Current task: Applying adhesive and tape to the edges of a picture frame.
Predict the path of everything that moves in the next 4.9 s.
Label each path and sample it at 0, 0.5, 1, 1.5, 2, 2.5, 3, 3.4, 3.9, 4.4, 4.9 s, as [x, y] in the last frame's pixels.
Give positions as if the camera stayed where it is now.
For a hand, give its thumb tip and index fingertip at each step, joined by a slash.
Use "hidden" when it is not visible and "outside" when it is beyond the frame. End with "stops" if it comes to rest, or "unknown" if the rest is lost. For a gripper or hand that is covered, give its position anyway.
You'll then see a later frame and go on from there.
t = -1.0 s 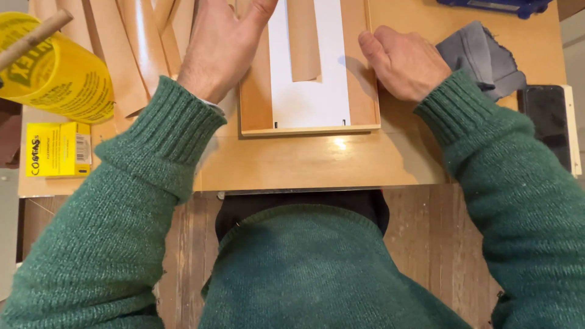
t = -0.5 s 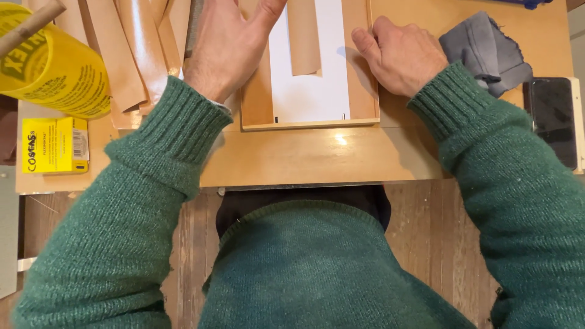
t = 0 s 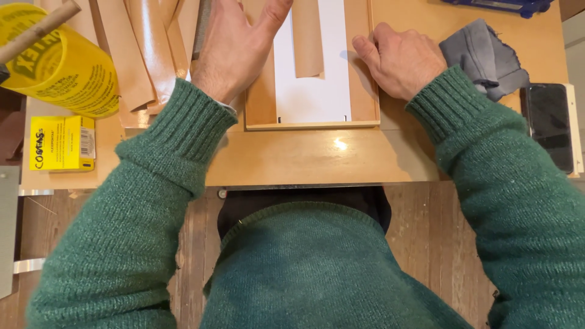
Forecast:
strip of brown paper tape: [306, 20] [310, 20] [356, 121] [341, 168] [324, 166] [305, 166] [288, 176] [280, 177] [338, 176] [340, 147] [342, 161]
left hand: [288, 8]/outside [280, 58]/[244, 5] [297, 168]/[290, 104] [272, 179]/[269, 161] [270, 184]/[266, 174] [262, 183]/[256, 167] [248, 185]/[251, 170] [262, 203]/[256, 178] [270, 207]/[247, 206] [285, 205]/[264, 198] [303, 209]/[277, 190]
right hand: [360, 45]/[379, 44] [333, 73]/[324, 69] [423, 132]/[421, 131] [414, 167]/[409, 171] [395, 167]/[395, 171] [398, 138]/[414, 143] [270, 98]/[285, 98] [256, 140]/[261, 130] [412, 202]/[399, 202] [397, 158]/[398, 161] [414, 161]/[419, 167]

